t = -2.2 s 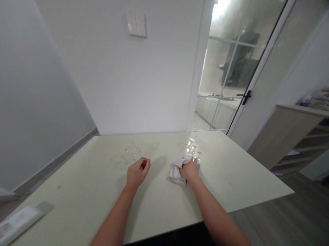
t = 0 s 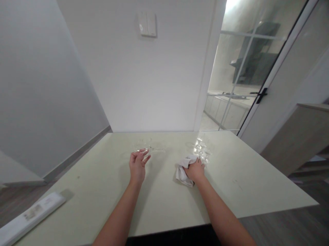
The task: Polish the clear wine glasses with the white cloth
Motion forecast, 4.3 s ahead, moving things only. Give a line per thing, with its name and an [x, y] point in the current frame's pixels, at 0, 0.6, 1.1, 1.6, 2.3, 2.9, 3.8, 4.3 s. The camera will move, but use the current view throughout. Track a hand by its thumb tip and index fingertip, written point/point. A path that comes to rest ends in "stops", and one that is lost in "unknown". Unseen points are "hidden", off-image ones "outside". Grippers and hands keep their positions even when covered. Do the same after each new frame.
white cloth: [184, 171] [184, 171] [183, 170] [180, 168] stops
clear wine glass: [141, 153] [142, 152] [142, 162] [164, 170] [169, 164] [170, 167] [169, 164] [172, 162]
left hand: [142, 153]/[141, 154] [135, 154]/[139, 150] [133, 152]/[143, 151] [173, 179]/[176, 166] [169, 169]/[169, 161] [163, 165]/[163, 169] [159, 158]/[160, 165] [156, 156]/[158, 162]
right hand: [183, 165]/[189, 161] [183, 166]/[189, 161] [182, 163]/[187, 159] [175, 169]/[174, 164] [179, 160]/[178, 158] [177, 162]/[177, 160] [173, 174]/[173, 161] [175, 172]/[175, 167]

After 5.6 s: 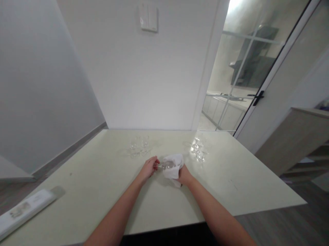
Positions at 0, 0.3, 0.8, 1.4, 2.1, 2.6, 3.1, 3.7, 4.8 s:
white cloth: [174, 168] [174, 170] [174, 177] [174, 169] [173, 178] [173, 177] [173, 177] [174, 179] [172, 181]
left hand: [157, 157]/[159, 164] [162, 162]/[160, 160] [159, 165]/[160, 161] [162, 160]/[160, 162] [157, 159]/[158, 162] [158, 160]/[159, 163] [159, 160]/[159, 164] [159, 162]/[160, 165] [157, 159]/[159, 163]
right hand: [169, 177]/[169, 167] [170, 167]/[171, 162] [170, 164]/[168, 168] [175, 159]/[173, 160] [170, 170]/[169, 168] [170, 169]/[169, 168] [170, 168]/[169, 168] [170, 171]/[170, 168] [171, 167]/[168, 167]

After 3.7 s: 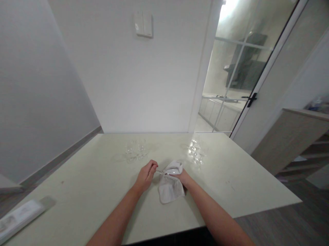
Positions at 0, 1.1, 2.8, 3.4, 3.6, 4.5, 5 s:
white cloth: [171, 183] [169, 185] [171, 174] [168, 174] [168, 175] [169, 171] [171, 169]
clear wine glass: [168, 172] [165, 172] [166, 163] [162, 168] stops
left hand: [155, 166]/[157, 169] [153, 162]/[156, 167] [155, 160]/[156, 167] [161, 169]/[158, 163] [160, 170]/[161, 161] [164, 174]/[162, 163] [165, 172]/[164, 165]
right hand: [167, 175]/[168, 172] [168, 171]/[165, 170] [173, 162]/[169, 164] [163, 179]/[161, 171] [162, 181]/[160, 171] [164, 178]/[160, 171] [164, 177]/[161, 171]

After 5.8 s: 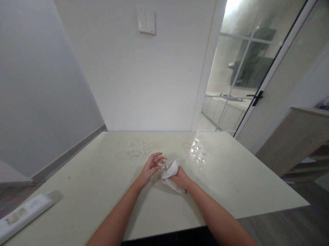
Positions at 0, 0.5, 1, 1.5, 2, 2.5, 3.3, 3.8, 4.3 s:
white cloth: [171, 174] [174, 170] [174, 170] [175, 168] [177, 169] [176, 170] [173, 174] [172, 176] [172, 177]
clear wine glass: [163, 164] [158, 163] [161, 161] [163, 162] [166, 164] [157, 157] [186, 139] [187, 141] [188, 141]
left hand: [161, 167]/[162, 155] [151, 157]/[155, 153] [160, 163]/[159, 154] [166, 168]/[162, 156] [168, 171]/[166, 157] [161, 163]/[154, 151] [190, 139]/[184, 132] [191, 140]/[185, 133] [193, 140]/[187, 133]
right hand: [166, 177]/[163, 173] [173, 163]/[171, 162] [174, 161]/[172, 160] [177, 159]/[177, 157] [176, 160]/[177, 158] [174, 162]/[174, 160] unknown

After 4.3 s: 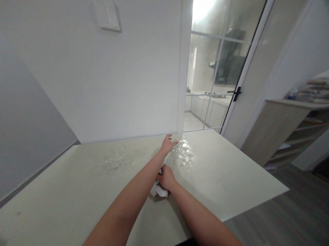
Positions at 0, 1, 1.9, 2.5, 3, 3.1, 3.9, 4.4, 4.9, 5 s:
white cloth: [159, 187] [150, 187] [152, 187] [152, 186] [153, 183] [155, 182] [160, 176] [164, 176] [166, 183] [163, 183]
clear wine glass: [122, 157] [122, 157] [122, 157] [122, 157] [122, 157] [122, 157] [136, 164] [145, 165] [149, 175] [150, 175]
left hand: [178, 142]/[172, 136] [148, 169]/[147, 170] [148, 170]/[148, 170] [149, 171]/[147, 170] [137, 163]/[136, 165] [132, 163]/[131, 165] [142, 163]/[138, 156] [147, 169]/[144, 159] [147, 179]/[148, 171] [145, 175]/[147, 173]
right hand: [156, 176]/[157, 173] [150, 187]/[144, 183] [152, 187]/[145, 181] [152, 186]/[145, 180] [154, 177]/[150, 173] [155, 173]/[153, 170] [168, 161]/[157, 165] [162, 165]/[163, 161] [162, 163]/[160, 169] [161, 164]/[159, 168]

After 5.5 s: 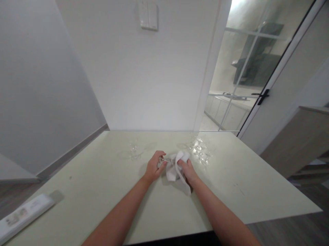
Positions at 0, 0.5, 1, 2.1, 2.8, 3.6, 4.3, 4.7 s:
white cloth: [177, 170] [176, 167] [177, 171] [176, 171] [174, 174] [173, 176] [178, 169] [178, 170]
clear wine glass: [169, 161] [168, 163] [171, 163] [171, 162] [172, 165] [171, 165] [179, 163] [178, 163]
left hand: [166, 162]/[166, 157] [162, 153]/[163, 160] [168, 164]/[168, 160] [159, 155]/[161, 159] [163, 157]/[164, 162] [163, 156]/[164, 160] [169, 161]/[167, 163] [169, 161]/[167, 163]
right hand: [177, 160]/[178, 158] [172, 167]/[176, 157] [182, 157]/[179, 158] [183, 157]/[178, 157] [173, 167]/[175, 162] [173, 165]/[174, 164] [183, 158]/[179, 162] [183, 158]/[178, 162]

